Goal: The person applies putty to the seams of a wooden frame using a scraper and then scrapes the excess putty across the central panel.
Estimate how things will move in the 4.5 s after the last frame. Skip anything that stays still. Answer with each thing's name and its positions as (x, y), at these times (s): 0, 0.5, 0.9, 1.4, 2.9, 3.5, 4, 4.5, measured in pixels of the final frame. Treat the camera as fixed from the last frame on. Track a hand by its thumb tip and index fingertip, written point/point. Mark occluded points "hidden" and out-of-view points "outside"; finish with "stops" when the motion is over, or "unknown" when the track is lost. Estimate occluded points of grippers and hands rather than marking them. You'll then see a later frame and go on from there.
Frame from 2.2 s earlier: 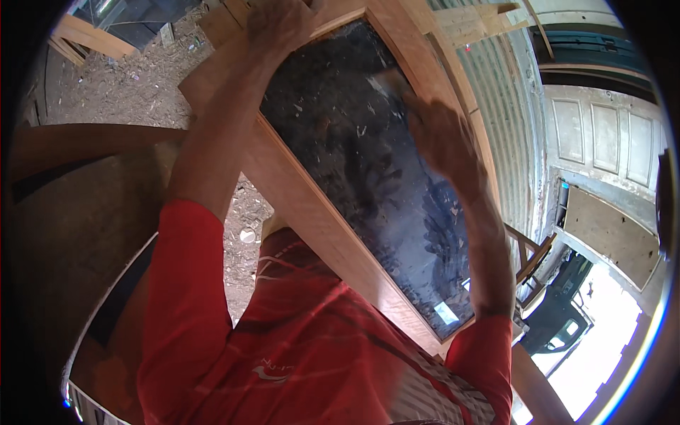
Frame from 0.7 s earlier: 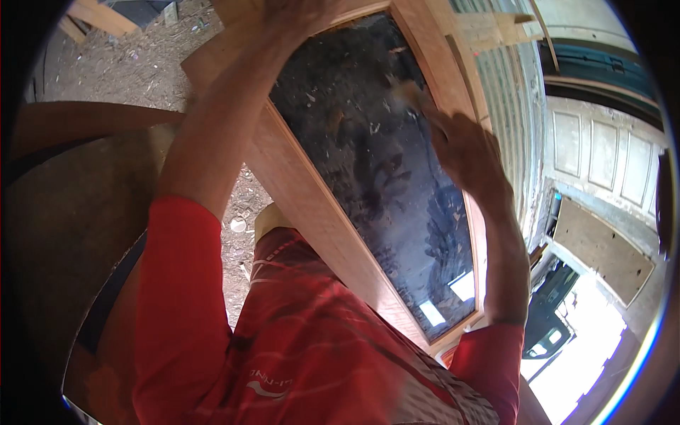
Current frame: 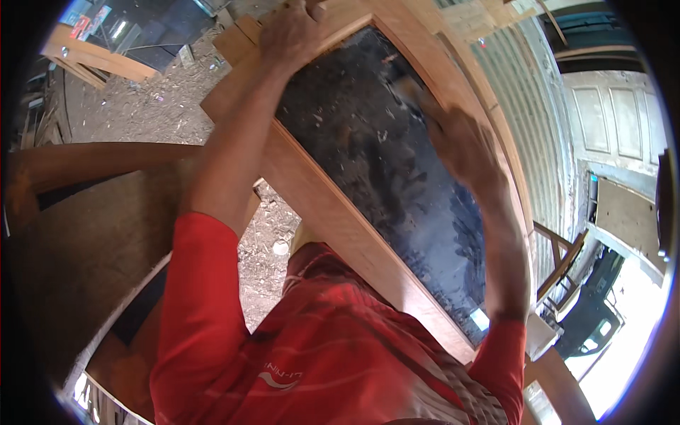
putty scraper: (415, 97) (413, 119) (414, 124) (398, 92) (414, 97) (422, 85) (429, 128) (412, 116)
left hand: (324, 2)/(299, 4) (308, 10)/(287, 13) (318, 7)/(299, 13) (310, 15)/(295, 17) (336, 17)/(310, 15) (332, 21)/(315, 11) (322, 21)/(306, 11) (312, 13)/(306, 3)
right hand: (438, 125)/(429, 106) (435, 140)/(422, 121) (432, 145)/(423, 126) (424, 112)/(411, 93) (441, 132)/(435, 115) (451, 121)/(445, 105) (457, 154)/(443, 135) (441, 139)/(426, 121)

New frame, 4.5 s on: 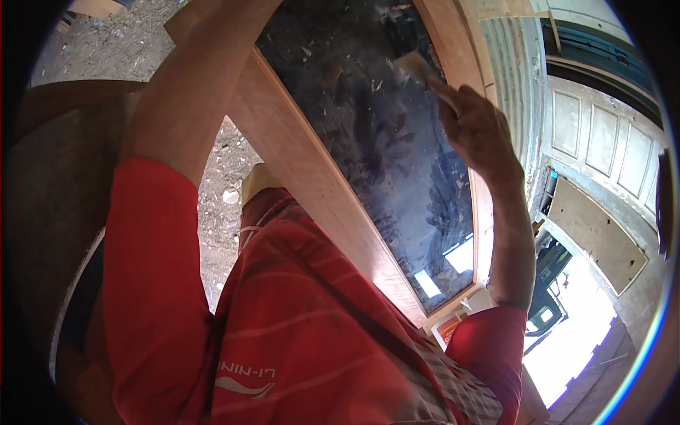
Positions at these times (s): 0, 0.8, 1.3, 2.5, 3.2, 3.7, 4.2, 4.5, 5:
putty scraper: (419, 70) (416, 113) (408, 112) (379, 133) (334, 103) (349, 114) (311, 64) (314, 55) (337, 85)
right hand: (445, 101)/(432, 80) (436, 143)/(426, 118) (423, 131)/(410, 105) (394, 171)/(384, 134) (371, 155)/(365, 128) (374, 151)/(370, 120) (352, 116)/(347, 84) (341, 99)/(336, 73) (357, 114)/(354, 92)

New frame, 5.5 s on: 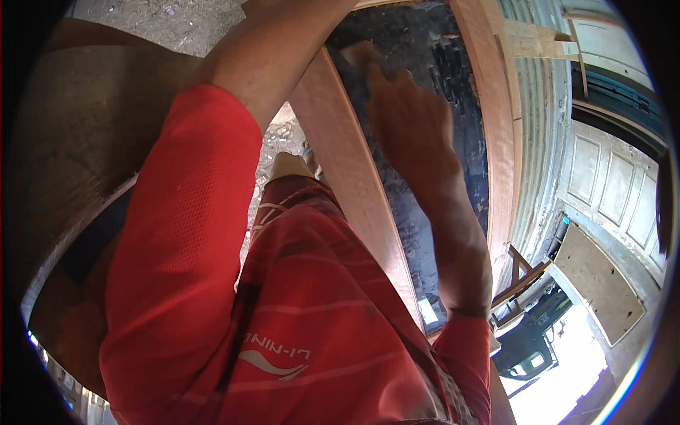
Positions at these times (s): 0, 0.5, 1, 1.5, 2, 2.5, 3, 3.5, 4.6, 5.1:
putty scraper: (363, 58) (389, 67) (378, 53) (391, 101) (410, 81) (405, 89) (410, 96) (464, 110) (443, 126) (423, 75)
left hand: (456, 1)/outside outside outside outside outside outside outside stops
right hand: (412, 119)/(415, 96) (396, 99)/(400, 95) (389, 101)/(391, 77) (406, 144)/(407, 110) (428, 122)/(425, 102) (416, 123)/(415, 94) (421, 134)/(421, 98) (469, 141)/(471, 119) (453, 157)/(453, 124) (440, 116)/(439, 81)

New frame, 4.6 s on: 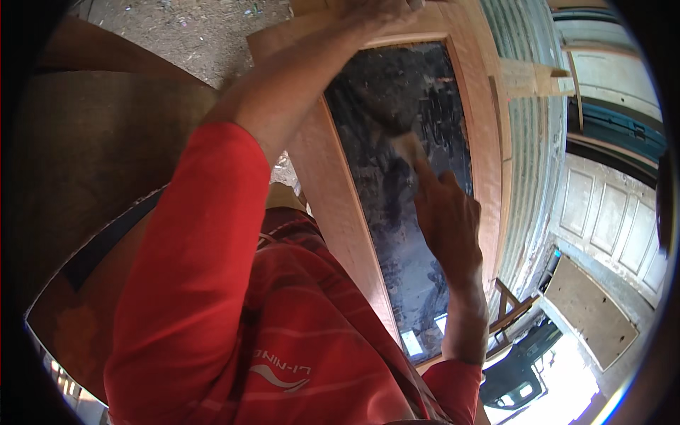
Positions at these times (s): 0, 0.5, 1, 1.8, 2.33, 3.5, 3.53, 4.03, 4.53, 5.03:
putty scraper: (410, 149) (384, 98) (387, 129) (406, 89) (382, 79) (358, 98) (355, 96) (429, 81) (427, 48) (429, 43)
left hand: (405, 0)/outside (408, 3)/outside (413, 4)/outside (419, 6)/outside (418, 7)/outside (415, 11)/outside (416, 7)/outside (422, 12)/outside (420, 9)/outside (420, 5)/outside
right hand: (424, 180)/(421, 145) (406, 140)/(402, 102) (405, 159)/(402, 128) (423, 120)/(417, 89) (401, 107)/(398, 88) (372, 126)/(375, 94) (374, 132)/(379, 102) (445, 113)/(436, 82) (441, 67)/(434, 58) (445, 70)/(439, 58)

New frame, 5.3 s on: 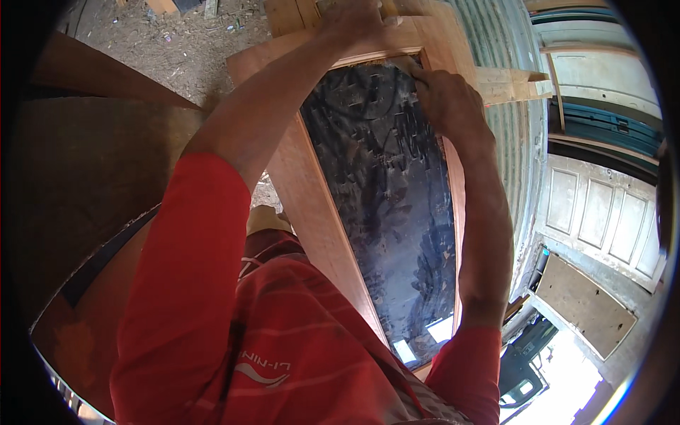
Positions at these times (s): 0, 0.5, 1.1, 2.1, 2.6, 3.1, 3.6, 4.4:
putty scraper: (408, 66) (414, 62) (417, 60) (395, 76) (389, 67) (382, 83) (399, 83) (367, 92)
right hand: (423, 88)/(418, 73) (431, 86)/(428, 74) (433, 85)/(431, 73) (413, 96)/(404, 80) (405, 90)/(394, 63) (399, 109)/(393, 86) (411, 98)/(401, 77) (388, 122)/(385, 99)

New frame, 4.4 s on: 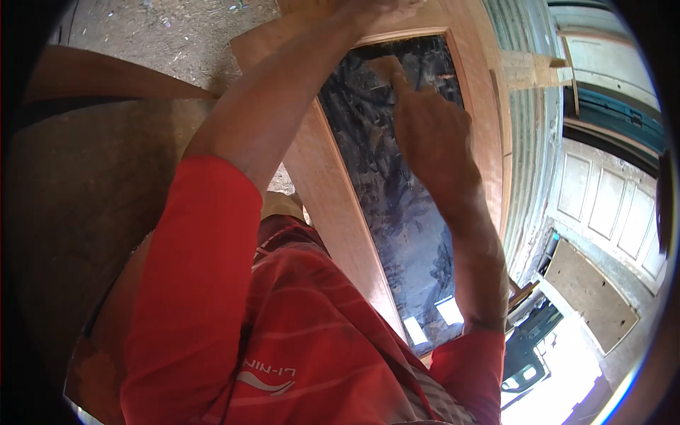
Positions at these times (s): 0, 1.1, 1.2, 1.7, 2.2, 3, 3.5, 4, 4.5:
putty scraper: (388, 70) (392, 49) (393, 70) (396, 42) (411, 59) (420, 89) (416, 122) (427, 90) (456, 108)
right hand: (412, 104)/(408, 78) (403, 88)/(399, 55) (402, 108)/(397, 76) (410, 73)/(405, 51) (426, 86)/(415, 55) (433, 123)/(427, 86) (424, 160)/(428, 127) (438, 130)/(437, 97) (469, 149)/(469, 121)

